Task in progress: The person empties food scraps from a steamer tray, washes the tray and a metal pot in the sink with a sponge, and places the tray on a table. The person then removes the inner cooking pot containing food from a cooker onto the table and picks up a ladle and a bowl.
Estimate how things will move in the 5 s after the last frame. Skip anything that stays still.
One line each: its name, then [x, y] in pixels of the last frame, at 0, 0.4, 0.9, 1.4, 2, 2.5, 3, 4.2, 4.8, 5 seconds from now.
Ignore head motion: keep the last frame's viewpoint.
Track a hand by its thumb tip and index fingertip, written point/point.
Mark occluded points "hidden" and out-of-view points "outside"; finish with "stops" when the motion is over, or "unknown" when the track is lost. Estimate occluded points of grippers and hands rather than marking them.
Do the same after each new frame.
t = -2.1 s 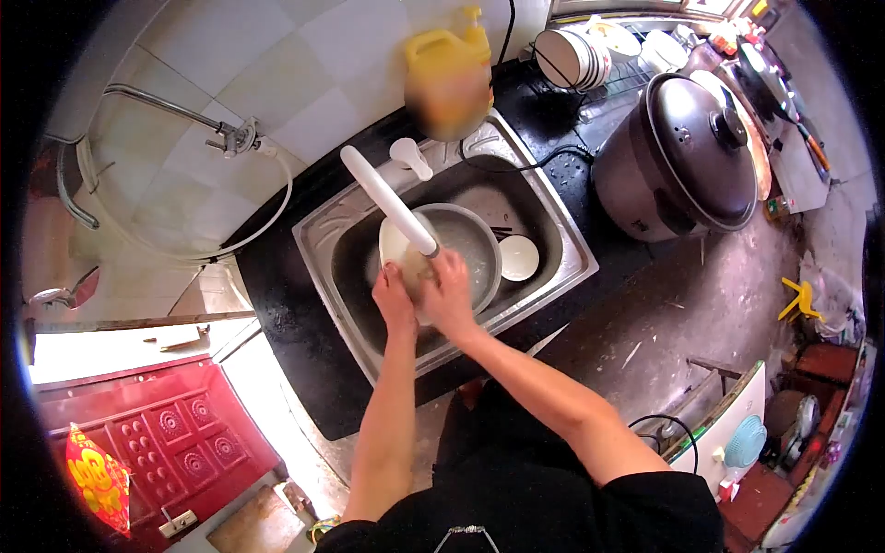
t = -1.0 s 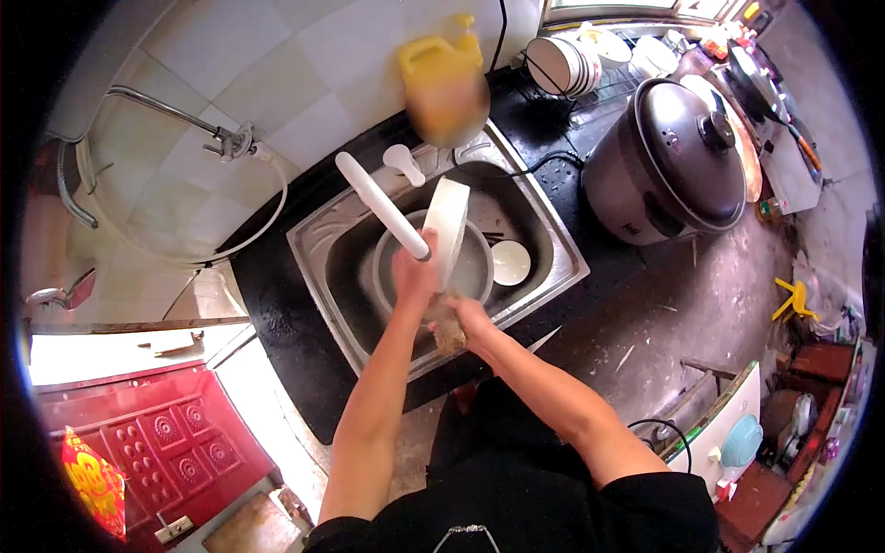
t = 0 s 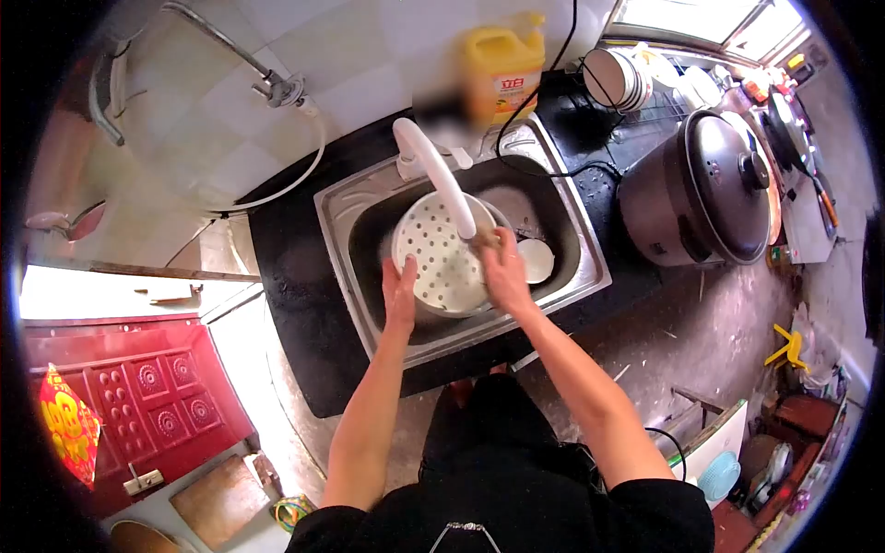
white perforated steamer tray: [444, 252] [452, 251] [475, 226] [460, 241] [443, 281] [467, 238] [419, 267] [461, 266] [398, 273] [384, 273]
brown loofah sponge: [485, 245] [482, 249] [499, 249] [440, 245] [421, 237] [509, 235] hidden hidden [477, 265] [477, 265]
left hand: [412, 257]/[407, 251] [419, 249]/[413, 245] [449, 252]/[445, 222] [436, 262]/[436, 235] [447, 294]/[461, 282] [485, 245]/[489, 234] [384, 280]/[388, 267] [403, 223]/[407, 228] [335, 276]/[350, 268] [321, 280]/[340, 284]
right hand: [488, 246]/[494, 233] [490, 261]/[480, 258] [503, 256]/[508, 234] [457, 258]/[456, 237] [433, 247]/[428, 232] [513, 244]/[511, 227] [475, 245]/[475, 226] [522, 228]/[500, 237] [465, 206]/[468, 178] [479, 227]/[468, 181]

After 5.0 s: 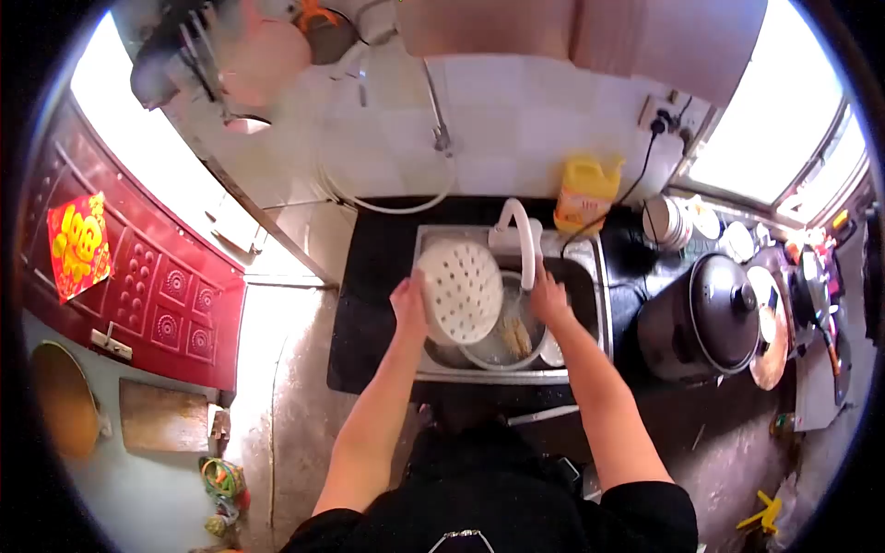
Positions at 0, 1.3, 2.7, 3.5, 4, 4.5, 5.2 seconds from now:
white perforated steamer tray: [459, 292] [372, 286] [297, 493] outside outside outside hidden
left hand: [415, 274]/[425, 285] [382, 352]/[375, 330] [335, 525]/[323, 517] outside outside outside outside
right hand: [531, 295]/[536, 260] [415, 286]/[418, 278] [316, 472]/[307, 456] outside outside outside [435, 437]/[431, 434]

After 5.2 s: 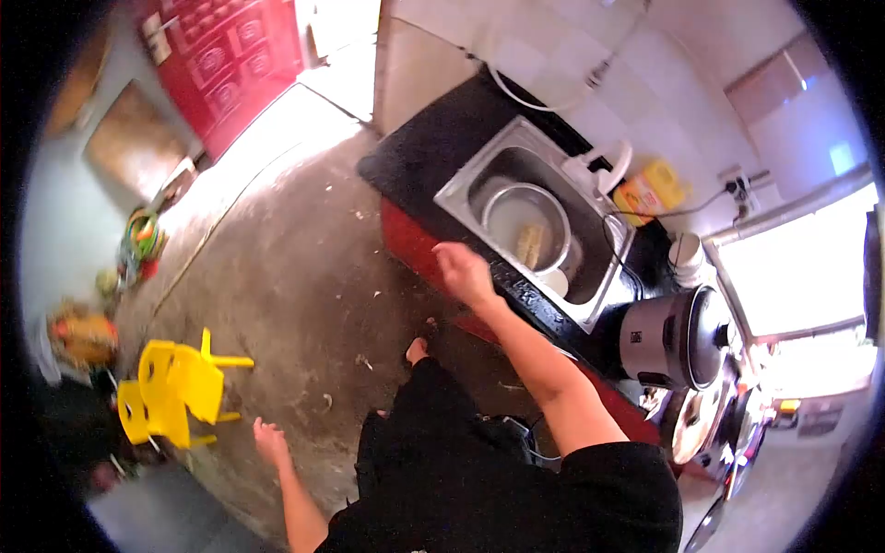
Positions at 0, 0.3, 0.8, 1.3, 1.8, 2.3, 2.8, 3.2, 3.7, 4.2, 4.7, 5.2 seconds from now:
brown loofah sponge: [528, 246] [528, 246] [519, 244] [535, 222] [554, 229] [559, 267] [598, 207] [606, 200] [592, 176] [539, 255] [606, 204] [582, 249]
stainless steel basin: [526, 228] [526, 228] [527, 224] [527, 222] [543, 211] [528, 201] [548, 203] [561, 224] [553, 201] [542, 199] [558, 220] [559, 210]
left hand: [266, 422]/[263, 415] [366, 242]/[369, 241] [495, 214]/[487, 206] [505, 197]/[503, 191] [545, 209]/[551, 203] [503, 163]/[506, 172] [553, 185]/[544, 198] [581, 199]/[563, 210] [563, 175]/[544, 190] [539, 148]/[538, 166] [573, 197]/[551, 202] [545, 173]/[552, 189]
right hand: [444, 255]/[440, 252] [545, 249]/[550, 247] [529, 255]/[522, 243] [538, 225]/[544, 223] [574, 222]/[566, 222] [568, 252]/[561, 262] [598, 206]/[598, 202] [594, 213]/[605, 212] [575, 190]/[590, 191] [546, 253]/[535, 252] [581, 219]/[605, 217] [562, 251]/[574, 260]

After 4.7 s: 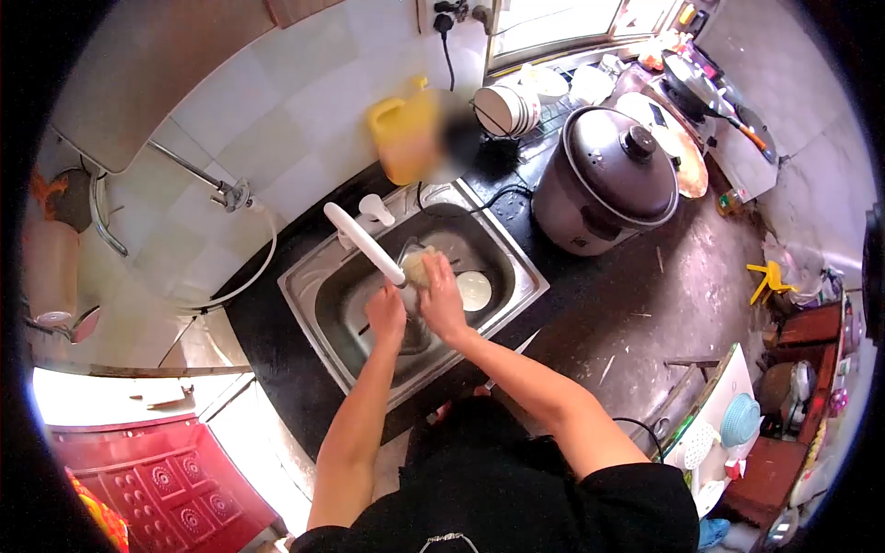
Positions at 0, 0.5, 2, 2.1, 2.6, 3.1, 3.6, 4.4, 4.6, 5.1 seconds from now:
brown loofah sponge: [418, 268] [460, 296] [443, 284] [437, 271] [399, 260] [395, 293] [295, 280] [305, 288] stops
stainless steel basin: [416, 301] [404, 295] [382, 323] [379, 326] [349, 336] [302, 344] [260, 369] [259, 348] stops
left hand: [392, 277]/[392, 298] [355, 295]/[376, 289] [392, 340]/[380, 350] [362, 341]/[368, 351] [304, 379]/[318, 363] [283, 381]/[295, 377] [295, 410]/[295, 411] [317, 394]/[307, 384] [447, 389]/[445, 391] [668, 348]/[668, 347]
right hand: [424, 288]/[430, 255] [453, 309]/[466, 290] [437, 276]/[434, 268] [429, 271]/[427, 257] [409, 268]/[408, 246] [392, 299]/[391, 285] [300, 307]/[293, 285] [440, 386]/[427, 385] [534, 392]/[537, 398] [673, 383]/[673, 376]

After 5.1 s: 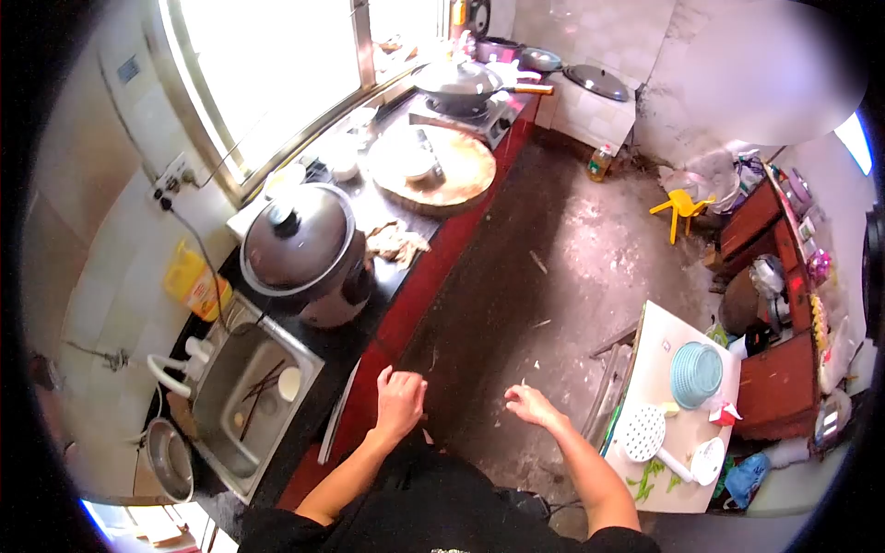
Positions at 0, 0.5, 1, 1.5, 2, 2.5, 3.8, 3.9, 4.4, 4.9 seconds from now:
black inner cooking pot with yellow food: [498, 43] [498, 43] [498, 43] [498, 43] [498, 43] [498, 43] [513, 23] [518, 20] [559, 37] [617, 100]
left hand: [424, 385]/[420, 385] [501, 251]/[497, 250] [578, 177]/[576, 176] [571, 134]/[569, 137] [566, 76]/[564, 80] [522, 46]/[522, 50] [500, 26]/[499, 27] [507, 25]/[505, 26] [567, 43]/[567, 42] [642, 112]/[646, 110]
right hand: [508, 406]/[510, 397] [582, 286]/[580, 279] [642, 238]/[641, 239] [607, 157]/[603, 158] [580, 87]/[580, 90] [530, 41]/[533, 44] [522, 18]/[526, 18] [526, 14]/[531, 15] [550, 29]/[552, 28] [591, 88]/[588, 90]

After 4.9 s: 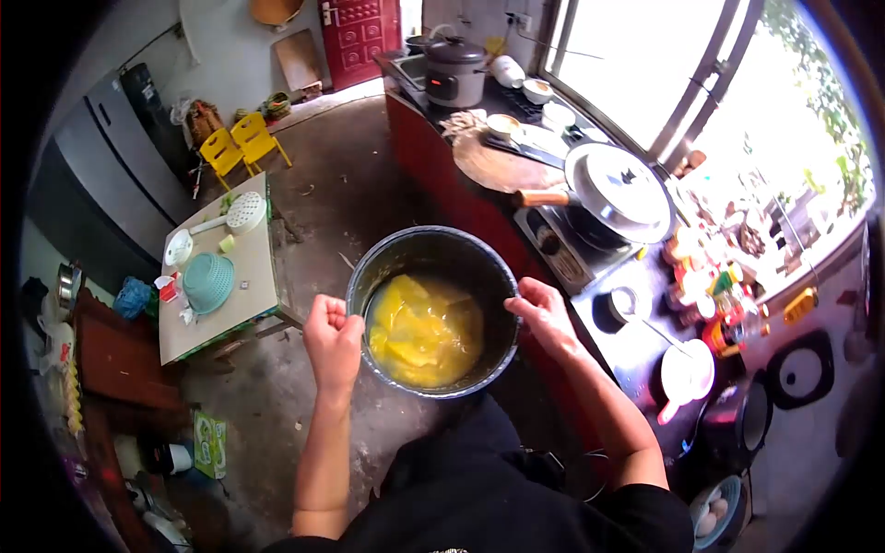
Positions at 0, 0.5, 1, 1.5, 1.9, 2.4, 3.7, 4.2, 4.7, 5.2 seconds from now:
black inner cooking pot with yellow food: [433, 312] [337, 210] [273, 235] [243, 249] [238, 249] [238, 249] [238, 249] [238, 249] [238, 249] hidden
metal ladle: hidden hidden hidden hidden hidden hidden [191, 325] [252, 188] [387, 114] [459, 102]
left hand: [353, 318]/[344, 318] [291, 237]/[284, 236] [246, 258]/[240, 257] [223, 271]/[219, 270] [218, 272]/[215, 271] [197, 318]/[194, 316] [200, 342]/[204, 343] [243, 222]/[242, 219] [366, 136]/[363, 146] [437, 113]/[433, 117]
right hand: [511, 305]/[515, 308] [383, 183]/[390, 186] [302, 212]/[306, 213] [266, 229]/[268, 227] [260, 229]/[261, 227] [244, 279]/[243, 283] [212, 290]/[215, 297] [245, 183]/[246, 186] [421, 127]/[418, 132] [505, 129]/[511, 135]

